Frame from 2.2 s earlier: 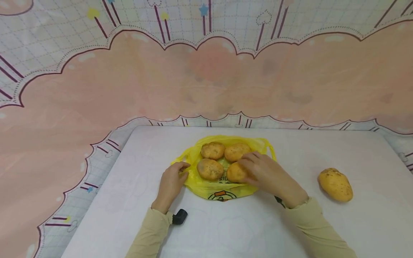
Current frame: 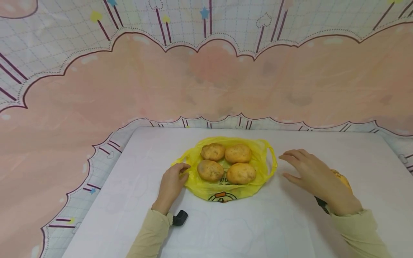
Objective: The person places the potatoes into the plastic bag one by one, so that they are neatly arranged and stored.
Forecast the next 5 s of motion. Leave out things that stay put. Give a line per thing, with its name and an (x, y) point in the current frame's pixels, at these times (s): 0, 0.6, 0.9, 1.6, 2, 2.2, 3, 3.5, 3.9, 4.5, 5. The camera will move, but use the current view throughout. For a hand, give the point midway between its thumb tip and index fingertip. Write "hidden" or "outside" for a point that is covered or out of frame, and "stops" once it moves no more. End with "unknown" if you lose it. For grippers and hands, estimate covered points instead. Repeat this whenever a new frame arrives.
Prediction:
yellow potato: (339, 183) (339, 183) (339, 183) (339, 183) (339, 183) (339, 183) (335, 185) (332, 181) (322, 177) (309, 170) (298, 165)
right hand: (277, 167) (287, 169) (293, 171) (305, 176) (308, 177) (311, 179) (316, 181) (313, 177) (305, 174) (293, 169) (283, 163)

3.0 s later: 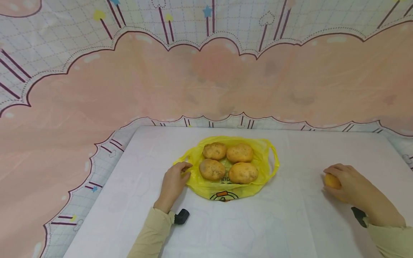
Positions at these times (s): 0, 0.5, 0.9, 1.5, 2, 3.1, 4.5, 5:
yellow potato: (338, 185) (335, 181) (325, 176) (312, 170) (301, 164) (285, 160) (256, 159) (246, 158)
right hand: (319, 181) (316, 177) (307, 174) (295, 168) (285, 163) (269, 159) (240, 159) (232, 160)

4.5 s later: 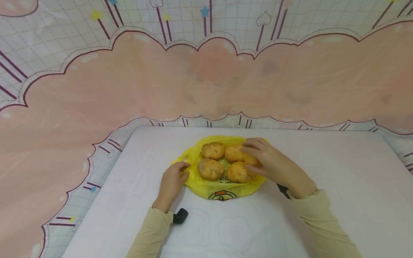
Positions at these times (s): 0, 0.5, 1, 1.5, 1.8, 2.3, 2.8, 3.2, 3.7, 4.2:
yellow potato: (254, 158) (244, 157) (237, 158) (233, 158) (232, 158) (229, 158) stops
right hand: (238, 158) (230, 159) (224, 159) (218, 160) (216, 158) (215, 158) (213, 159) (212, 161) (211, 161) (213, 158)

